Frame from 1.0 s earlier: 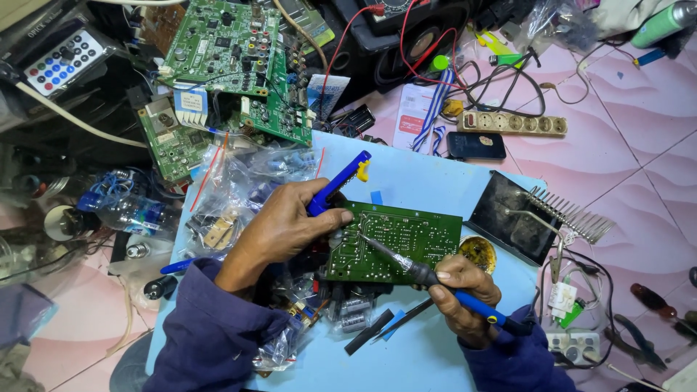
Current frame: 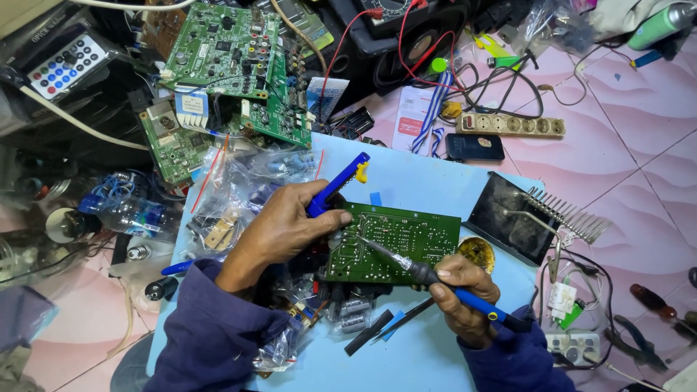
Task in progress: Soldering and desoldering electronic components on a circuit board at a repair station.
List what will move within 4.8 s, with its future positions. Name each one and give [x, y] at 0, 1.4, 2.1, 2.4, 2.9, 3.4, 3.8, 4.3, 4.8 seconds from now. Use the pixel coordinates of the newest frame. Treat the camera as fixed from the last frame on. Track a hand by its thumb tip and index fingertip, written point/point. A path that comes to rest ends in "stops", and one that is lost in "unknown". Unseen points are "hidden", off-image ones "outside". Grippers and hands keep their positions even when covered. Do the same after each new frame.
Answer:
blue soldering iron: [449, 286] [449, 286] [450, 285] [450, 284] [454, 275] [454, 275] [455, 272] stops
right hand: [436, 288]/[443, 277] [436, 287]/[442, 277] [438, 287]/[445, 276] [437, 286]/[443, 274] [446, 278]/[447, 266] [447, 277]/[449, 268] [444, 273]/[447, 263] [449, 266]/[448, 259] [449, 267]/[446, 258]

